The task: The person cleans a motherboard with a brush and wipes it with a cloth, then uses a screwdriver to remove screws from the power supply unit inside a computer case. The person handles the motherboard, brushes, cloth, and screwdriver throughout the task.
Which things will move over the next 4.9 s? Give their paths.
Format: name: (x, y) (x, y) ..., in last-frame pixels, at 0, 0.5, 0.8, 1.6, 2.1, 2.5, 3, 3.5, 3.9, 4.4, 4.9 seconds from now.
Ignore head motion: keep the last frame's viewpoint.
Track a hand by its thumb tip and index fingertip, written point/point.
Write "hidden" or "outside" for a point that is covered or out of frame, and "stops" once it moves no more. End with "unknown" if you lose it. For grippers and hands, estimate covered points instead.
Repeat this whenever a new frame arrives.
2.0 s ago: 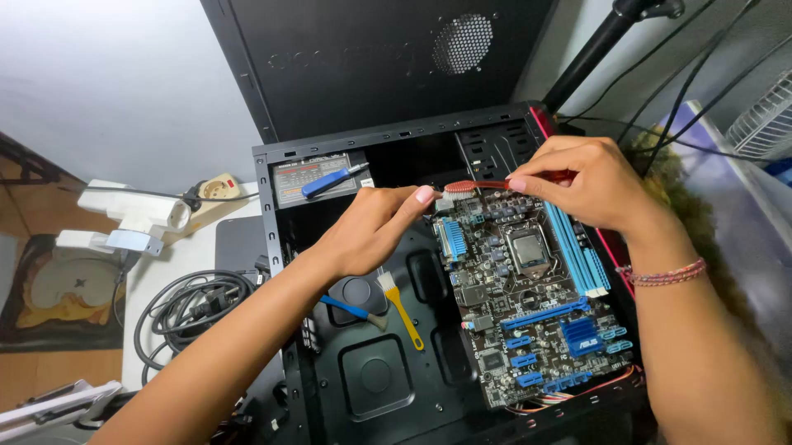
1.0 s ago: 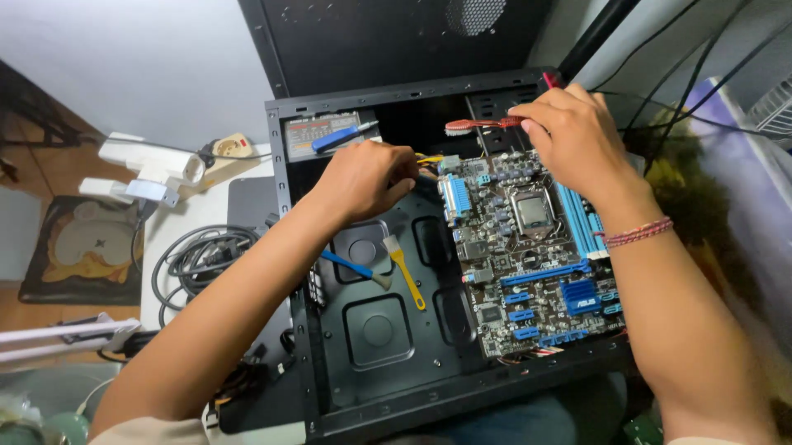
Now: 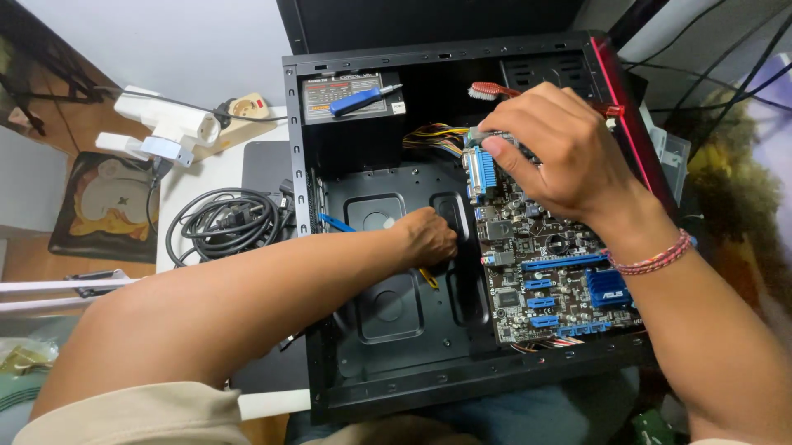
yellow-handled paintbrush: (426, 276) (443, 182) (477, 116) (554, 89) (553, 91) (548, 109) (543, 107) (559, 90) (564, 84) (543, 85) (475, 105)
left hand: (444, 252)/(435, 254) (428, 188)/(427, 177) (455, 115)/(448, 105) (455, 120)/(479, 107) (454, 130)/(477, 107) (457, 128)/(480, 105) (459, 127)/(480, 104) (458, 123)/(480, 102) (457, 124)/(480, 101) (457, 123)/(479, 91) (474, 82)/(459, 110)
right hand: (485, 145)/(491, 130) (492, 144)/(503, 136) (487, 145)/(500, 129) (583, 60)/(582, 63) (590, 59)/(581, 76) (574, 91)/(568, 90) (563, 95)/(563, 89) (587, 64)/(581, 63) (600, 49)/(589, 60) (586, 53)/(570, 61) (483, 135)/(476, 107)

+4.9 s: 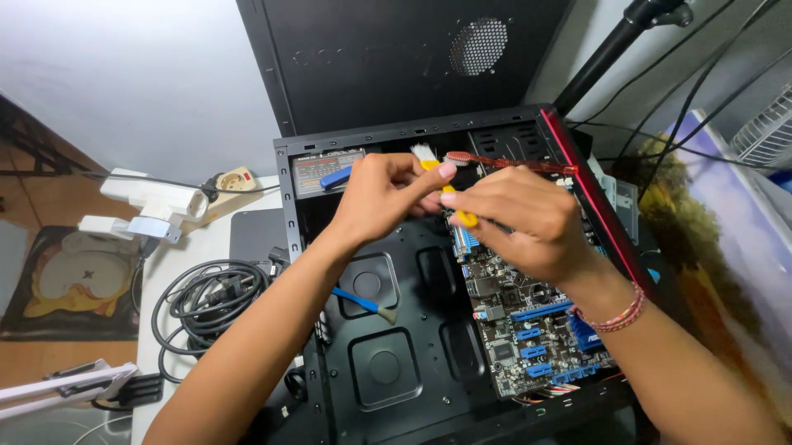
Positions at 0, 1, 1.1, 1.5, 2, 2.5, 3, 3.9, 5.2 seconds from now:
yellow-handled paintbrush: (445, 185) (416, 210) (415, 209) (418, 216) (413, 210) (429, 238) (416, 212) (429, 265) (416, 243)
left hand: (443, 166)/(431, 187) (416, 218)/(409, 213) (415, 213)/(413, 209) (419, 225)/(414, 211) (414, 221)/(409, 206) (420, 246)/(408, 236) (416, 230)/(404, 219) (432, 257)/(427, 269) (423, 251)/(417, 261)

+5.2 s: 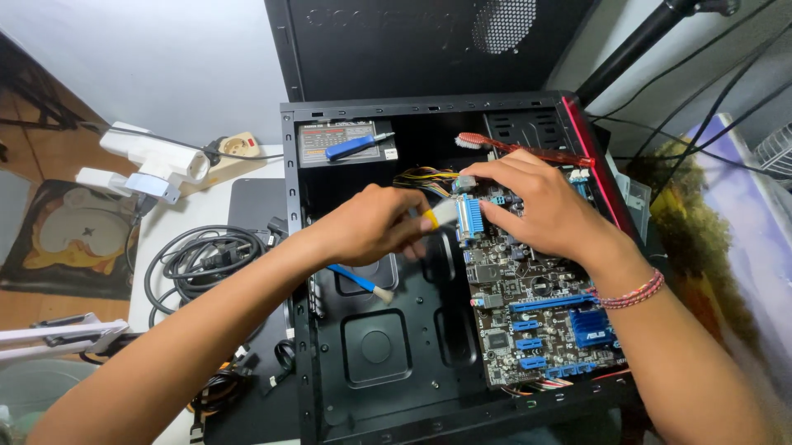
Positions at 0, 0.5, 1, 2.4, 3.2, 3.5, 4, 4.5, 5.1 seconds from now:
yellow-handled paintbrush: (427, 220) (428, 217) (434, 227) (520, 158) (528, 169) (532, 170) (543, 164) (533, 165) (520, 177)
left hand: (433, 229)/(426, 240) (433, 221)/(419, 225) (436, 228)/(426, 234) (478, 156)/(459, 142) (469, 254)/(460, 171) stops
right hand: (481, 206)/(470, 172) (480, 206)/(467, 171) (480, 205)/(468, 172) (532, 161)/(532, 146) (535, 157)/(527, 158) (539, 156)/(533, 160) (548, 147)/(542, 151) (542, 155)/(531, 160) (526, 169)/(512, 173)

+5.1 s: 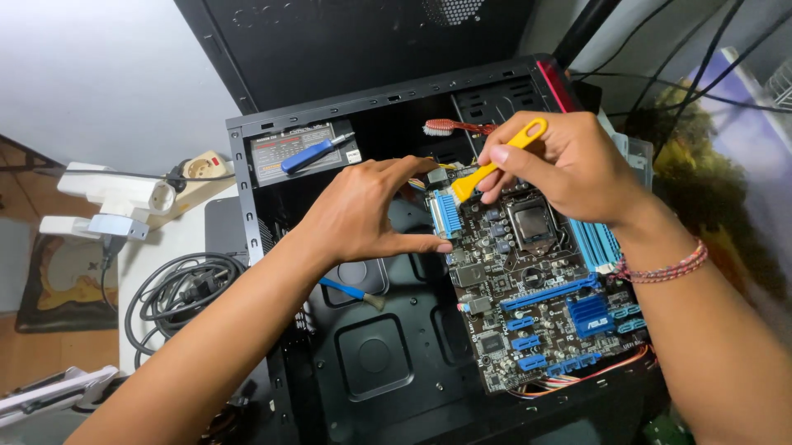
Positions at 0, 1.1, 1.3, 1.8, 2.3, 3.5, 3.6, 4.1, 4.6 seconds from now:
yellow-handled paintbrush: (493, 164) (497, 173) (509, 166) (503, 173) (503, 193) (501, 216) (500, 219) (502, 233) (522, 195)
left hand: (445, 254)/(430, 167) (444, 252)/(431, 167) (444, 250)/(429, 166) (443, 252)/(429, 166) (435, 248)/(429, 165) (424, 200)/(422, 164) (426, 202)/(424, 164) stops
right hand: (498, 155)/(485, 160) (506, 151)/(494, 163) (513, 146)/(503, 162) (507, 155)/(497, 167) (504, 177)/(496, 189) (516, 224)/(503, 212) (516, 227)/(503, 217) (515, 247)/(501, 236) (523, 189)/(518, 181)

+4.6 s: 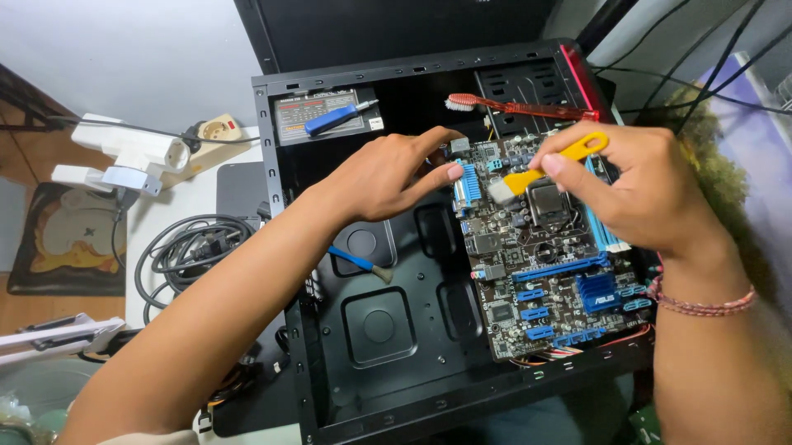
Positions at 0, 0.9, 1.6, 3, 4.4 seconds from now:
yellow-handled paintbrush: (548, 167) (547, 161) (534, 176) (537, 145) (538, 153)
right hand: (550, 161)/(545, 154) (559, 140)/(543, 154) (536, 164)/(531, 166) (556, 117)/(534, 139) (551, 122)/(533, 146)

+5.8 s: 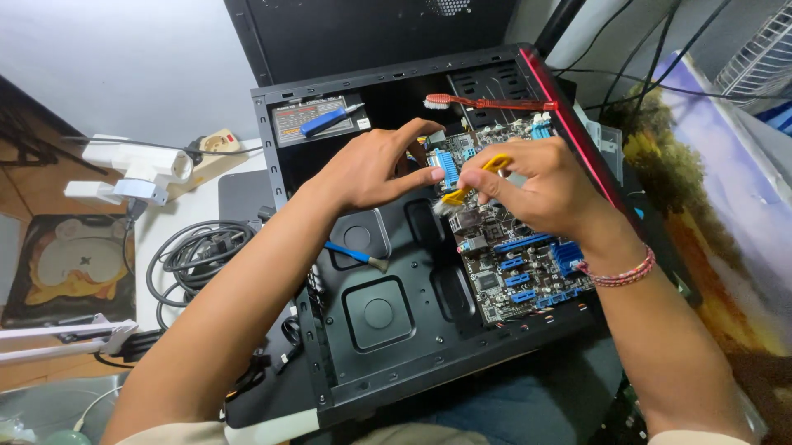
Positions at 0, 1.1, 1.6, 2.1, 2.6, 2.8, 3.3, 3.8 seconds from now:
yellow-handled paintbrush: (471, 185) (495, 161) (509, 155) (502, 172) (500, 171) (475, 192) (499, 191) (563, 86)
left hand: (442, 178)/(436, 130) (445, 195)/(435, 130) (445, 197)/(434, 128) (445, 201)/(431, 126) (444, 197)/(429, 124) (445, 199)/(432, 125) (448, 199)/(432, 125) (431, 151)/(419, 116)
right hand: (467, 176)/(465, 180) (494, 138)/(491, 156) (510, 130)/(505, 151) (509, 143)/(500, 164) (501, 164)/(495, 166) (467, 197)/(469, 190) (496, 179)/(493, 186) (561, 84)/(552, 77)

